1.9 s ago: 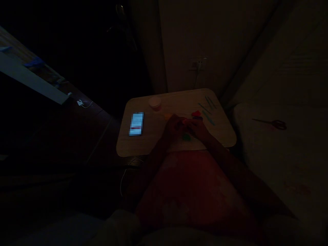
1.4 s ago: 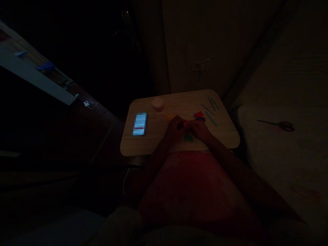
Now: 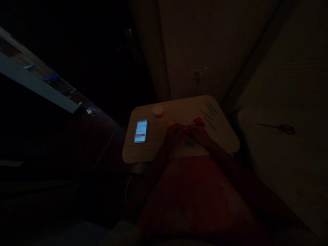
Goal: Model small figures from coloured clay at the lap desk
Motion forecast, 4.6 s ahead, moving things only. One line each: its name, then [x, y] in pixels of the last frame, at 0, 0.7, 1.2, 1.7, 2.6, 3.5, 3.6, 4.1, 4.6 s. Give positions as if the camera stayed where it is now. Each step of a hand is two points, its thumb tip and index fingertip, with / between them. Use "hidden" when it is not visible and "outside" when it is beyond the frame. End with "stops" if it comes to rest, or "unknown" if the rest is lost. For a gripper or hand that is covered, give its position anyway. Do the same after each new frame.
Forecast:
left hand: [186, 128]/[186, 131] [191, 134]/[191, 126] [187, 131]/[187, 132] [187, 130]/[190, 126] [191, 135]/[192, 126] [189, 131]/[189, 127] [189, 131]/[189, 129] [189, 132]/[189, 128] [191, 134]/[191, 127]

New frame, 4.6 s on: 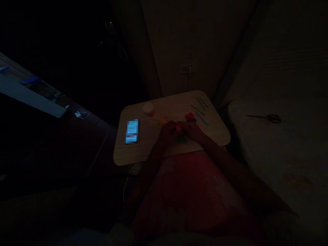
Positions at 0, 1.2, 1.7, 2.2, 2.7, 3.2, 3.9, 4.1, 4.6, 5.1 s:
left hand: [183, 131]/[183, 123] [181, 128]/[176, 133] [178, 126]/[176, 135] [179, 126]/[177, 134] [180, 127]/[178, 133] [180, 126]/[179, 133] [182, 127]/[177, 134] [182, 127]/[177, 133] [183, 130]/[181, 123] [182, 131]/[181, 124]
right hand: [179, 125]/[181, 132] [177, 127]/[182, 133] [176, 136]/[172, 126] [176, 136]/[174, 127] [176, 134]/[173, 128] [180, 123]/[179, 129] [179, 126]/[180, 128] [179, 126]/[180, 130] stops

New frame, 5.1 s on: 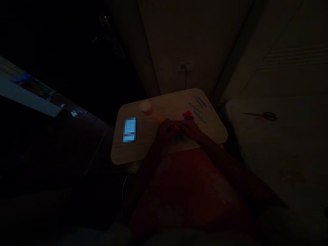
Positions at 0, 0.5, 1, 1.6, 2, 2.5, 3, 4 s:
pink clay lump: [176, 128] [169, 122] [169, 123] [173, 125] [176, 127] [177, 126] [180, 123] [176, 127]
left hand: [180, 129]/[179, 123] [173, 123]/[170, 119] [173, 122]/[173, 126] [176, 124]/[173, 133] [176, 125]/[175, 134] [175, 124]/[176, 131] [175, 125]/[175, 133] [179, 128]/[180, 126]
right hand: [175, 124]/[177, 131] [176, 124]/[175, 127] [176, 124]/[175, 127] [174, 132]/[171, 123] [173, 132]/[172, 125] [174, 130]/[172, 122] [179, 121]/[177, 126] unknown

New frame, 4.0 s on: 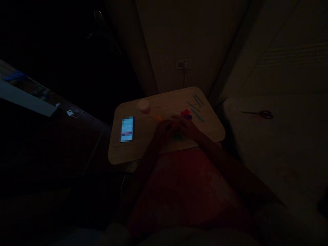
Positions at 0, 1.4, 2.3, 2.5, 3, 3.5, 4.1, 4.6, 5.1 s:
pink clay lump: [174, 126] [174, 125] [169, 124] [168, 124] [168, 125] [168, 120] [166, 123] [168, 119] [166, 119]
left hand: [177, 127]/[178, 125] [177, 127]/[177, 119] [174, 125]/[172, 120] [174, 125]/[172, 123] [170, 122]/[172, 126] [171, 120]/[171, 115] [170, 121]/[171, 127] [169, 119]/[169, 116] [169, 119]/[169, 117]

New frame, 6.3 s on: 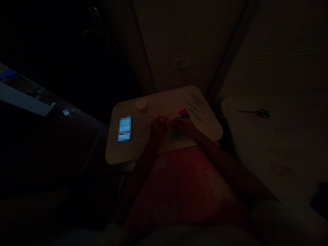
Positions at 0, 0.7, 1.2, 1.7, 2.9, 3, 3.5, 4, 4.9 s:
left hand: [164, 117]/[167, 120] [164, 117]/[166, 116] [165, 118]/[166, 121] [167, 119]/[163, 127] [166, 120]/[167, 121] [165, 120]/[168, 120] [163, 118]/[157, 129] [165, 117]/[166, 116] unknown

